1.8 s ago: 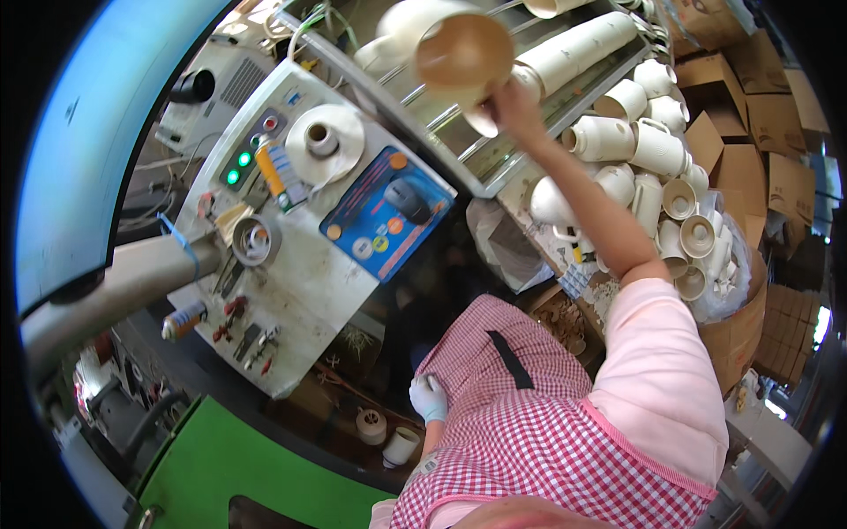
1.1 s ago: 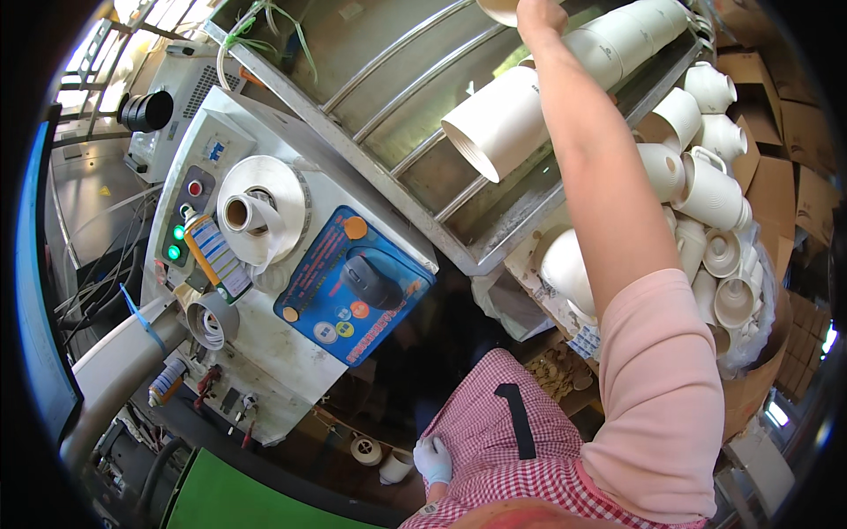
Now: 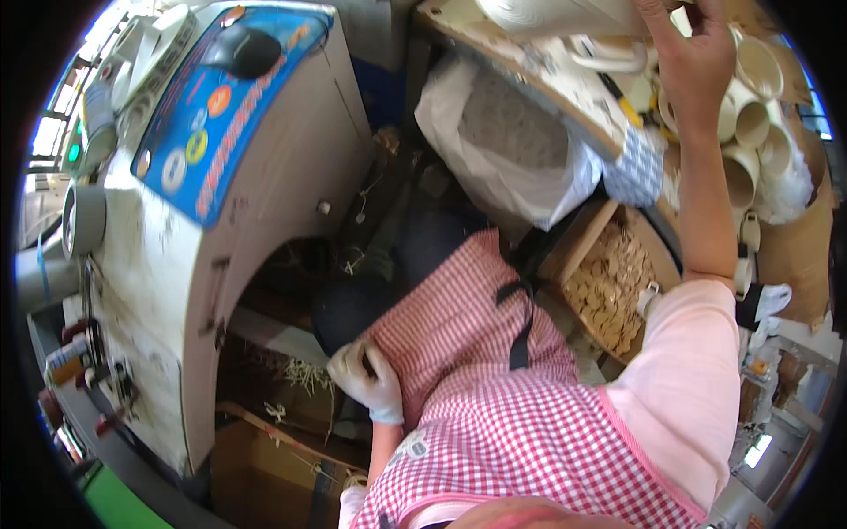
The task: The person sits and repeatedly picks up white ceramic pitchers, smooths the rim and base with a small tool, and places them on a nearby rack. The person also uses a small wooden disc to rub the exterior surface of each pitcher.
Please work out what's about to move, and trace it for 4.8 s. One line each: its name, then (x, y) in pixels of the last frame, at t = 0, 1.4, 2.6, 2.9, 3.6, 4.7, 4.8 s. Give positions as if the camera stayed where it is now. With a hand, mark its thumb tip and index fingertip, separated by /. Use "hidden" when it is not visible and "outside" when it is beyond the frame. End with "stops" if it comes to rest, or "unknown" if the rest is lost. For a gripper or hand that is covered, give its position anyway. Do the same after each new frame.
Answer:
cream pitcher with ring pattern: (566, 15) (385, 309) (414, 323) (405, 331) (394, 319) (403, 316) (404, 320)
small wooden disc: hidden hidden (463, 388) (463, 383) (429, 374) stops
left hand: (367, 342)/(365, 339) (390, 394)/(393, 361) (449, 394)/(432, 370) (452, 390)/(427, 372) (434, 386)/(398, 356) (427, 395)/(412, 364) (434, 394)/(410, 366)
right hand: outside (603, 236)/(605, 233) (470, 386)/(471, 378) (468, 380)/(474, 369) (418, 383)/(441, 344) (585, 55)/(585, 38) (594, 57)/(586, 47)

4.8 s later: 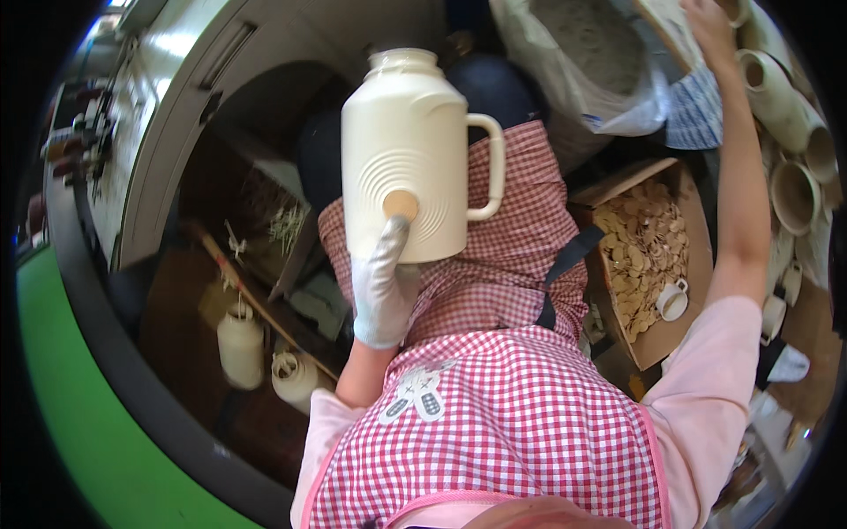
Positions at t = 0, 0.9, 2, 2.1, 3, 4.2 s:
cream pitcher with ring pattern: (405, 159) (397, 164) (368, 188) (367, 190) (369, 201) (373, 212)
small wooden disc: (401, 205) (391, 206) (333, 196) (333, 198) (390, 191) (386, 203)
yellow and black trimming knife: hidden (439, 226) (468, 226) (467, 230) (406, 246) (399, 301)
left hand: (399, 229)/(387, 190) (412, 247)/(382, 202) (357, 234)/(340, 195) (354, 236)/(338, 193) (392, 228)/(391, 192) (391, 239)/(398, 202)
right hand: outside (458, 237)/(428, 199) (475, 197)/(446, 162) (471, 199)/(441, 163) (451, 224)/(408, 201) (436, 249)/(402, 217)

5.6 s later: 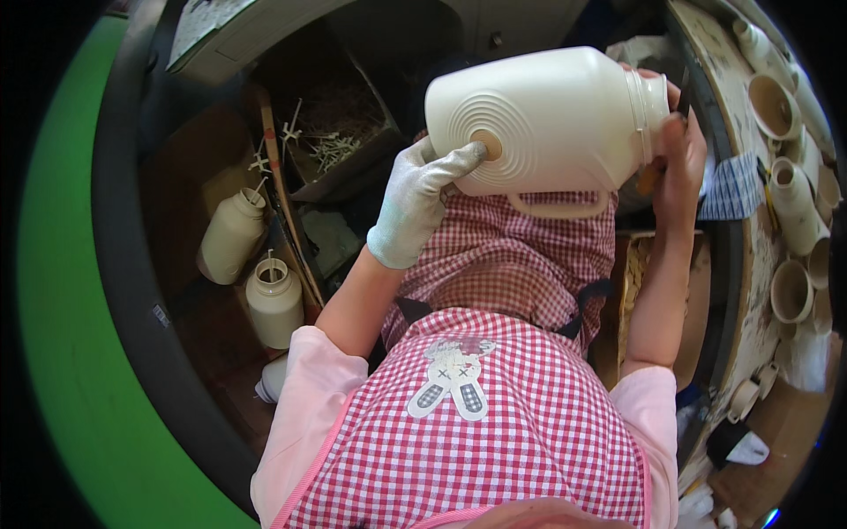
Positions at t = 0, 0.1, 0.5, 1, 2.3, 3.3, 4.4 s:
cream pitcher with ring pattern: (543, 122) (531, 111) (512, 93) (414, 75) hidden hidden hidden
small wooden disc: (486, 144) (467, 130) (443, 116) (404, 104) hidden hidden hidden
yellow and black trimming knife: (684, 103) (668, 103) (672, 84) (564, 75) (640, 177) (657, 189) (598, 248)
cream pitcher with plastic sprue: (232, 238) (232, 238) (232, 238) (232, 238) (232, 236) (478, 194) (514, 183)
left hand: (474, 141)/(478, 138) (461, 115)/(468, 111) (452, 105)/(443, 95) (333, 104)/(346, 79) (248, 186)/(238, 170) (484, 246)/(491, 187) (577, 261)/(586, 250)
right hand: (667, 123)/(645, 87) (636, 109)/(641, 73) (608, 77)/(622, 39) outside/(528, 6) (657, 118)/(633, 105) (673, 192)/(643, 160) (594, 254)/(608, 266)

